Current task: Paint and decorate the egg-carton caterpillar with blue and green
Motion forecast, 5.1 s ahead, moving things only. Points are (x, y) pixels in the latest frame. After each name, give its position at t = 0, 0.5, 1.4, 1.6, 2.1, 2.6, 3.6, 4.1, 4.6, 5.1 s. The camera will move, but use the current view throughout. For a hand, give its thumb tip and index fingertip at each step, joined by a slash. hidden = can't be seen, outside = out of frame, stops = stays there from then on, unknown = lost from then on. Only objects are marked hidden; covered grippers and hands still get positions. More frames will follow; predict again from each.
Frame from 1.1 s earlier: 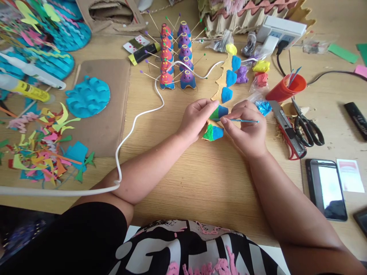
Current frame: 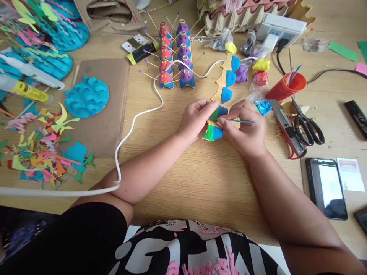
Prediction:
thin blue paintbrush: (236, 121) (236, 122) (238, 121) (240, 120) (243, 117) (244, 118) (242, 118) (240, 117) stops
right hand: (217, 120)/(222, 121) (215, 120)/(221, 122) (217, 119)/(223, 121) (220, 118)/(224, 121) (225, 114)/(228, 119) (225, 115)/(228, 120) (223, 115)/(230, 119) stops

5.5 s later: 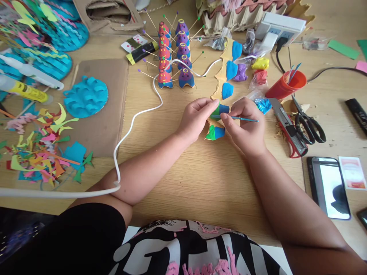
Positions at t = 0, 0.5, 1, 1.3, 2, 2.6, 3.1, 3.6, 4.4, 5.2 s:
egg-carton strip with blue and green bumps: (225, 90) (225, 91) (225, 90) (225, 91) (225, 91) (226, 89) (230, 78) (231, 75) (238, 75) (234, 78)
thin blue paintbrush: (239, 118) (240, 118) (240, 117) (239, 118) (237, 119) (240, 118) (263, 106) (256, 110) (258, 107) (256, 106)
left hand: (221, 94)/(210, 112) (222, 96)/(210, 112) (222, 96)/(210, 113) (222, 96)/(212, 113) (221, 96)/(211, 112) (224, 95)/(211, 114) (220, 84)/(218, 104) (217, 83)/(215, 108) (229, 95)/(220, 112) (229, 101)/(225, 109)
right hand: (220, 115)/(229, 120) (222, 113)/(230, 120) (221, 114)/(228, 118) (219, 116)/(228, 120) (217, 118)/(225, 121) (221, 114)/(231, 119) (261, 91)/(244, 100) (243, 95)/(228, 107) (250, 92)/(233, 101) (243, 93)/(231, 100)

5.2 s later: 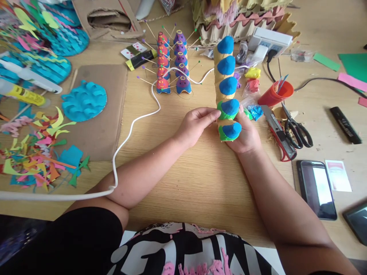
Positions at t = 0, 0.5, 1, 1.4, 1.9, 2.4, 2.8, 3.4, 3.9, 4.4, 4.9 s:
thin blue paintbrush: (248, 113) (247, 113) hidden hidden hidden hidden hidden (249, 115) (249, 115) (249, 122) (248, 121)
left hand: (222, 109)/(219, 115) (218, 102)/(215, 117) (220, 104)/(215, 115) (221, 106)/(218, 114) (219, 105)/(216, 114) (218, 103)/(216, 114) (221, 107)/(217, 113) (227, 116)/(219, 116) (228, 115)/(219, 118) (217, 105)/(215, 118) (218, 106)/(217, 113)
right hand: (236, 101)/(225, 107) (236, 103)/(230, 107) (232, 105)/(231, 105) (247, 101)/(233, 95) (230, 106)/(231, 106) (234, 105)/(232, 102) (230, 104)/(227, 107) (236, 100)/(230, 108) (238, 100)/(226, 107) (237, 111)/(229, 115) (237, 110)/(227, 115)

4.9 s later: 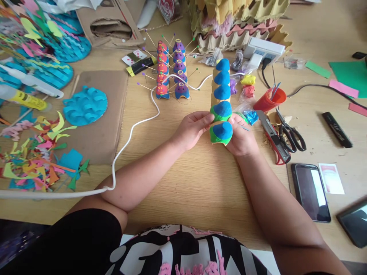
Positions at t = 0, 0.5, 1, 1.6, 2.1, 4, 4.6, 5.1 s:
egg-carton strip with blue and green bumps: (221, 95) (224, 93) (221, 95) (223, 96) (222, 98) (213, 95) (215, 96) (216, 97)
thin blue paintbrush: (243, 127) (244, 127) (235, 124) (239, 127) (239, 127) (244, 122) (231, 129) (229, 129)
left hand: (214, 112)/(214, 118) (216, 114)/(216, 118) (214, 102)/(218, 114) (213, 106)/(219, 112) (216, 108)/(218, 114) (205, 102)/(206, 107) (206, 104)/(208, 111) unknown
right hand: (231, 117)/(223, 121) (233, 114)/(222, 118) (233, 114)/(221, 119) (228, 120)/(223, 121) (226, 121)/(224, 124) (229, 116)/(234, 116) (214, 127)/(217, 127) (211, 126)/(216, 128)

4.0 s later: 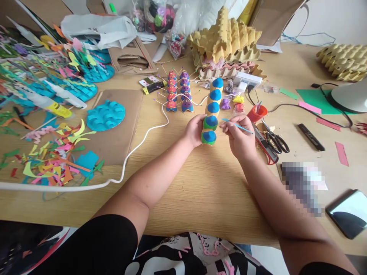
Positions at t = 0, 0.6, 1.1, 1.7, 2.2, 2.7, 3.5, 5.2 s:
egg-carton strip with blue and green bumps: (213, 108) (215, 110) (215, 110) (216, 111) hidden hidden (221, 112) (216, 110)
thin blue paintbrush: (238, 127) (229, 133) (227, 133) (229, 136) stops
right hand: (227, 122)/(231, 123) (216, 130)/(218, 132) (213, 131)/(217, 134) (213, 132)/(218, 134) (214, 131)/(219, 134) (213, 132)/(218, 136) (215, 132)/(221, 136) (215, 132)/(219, 135)

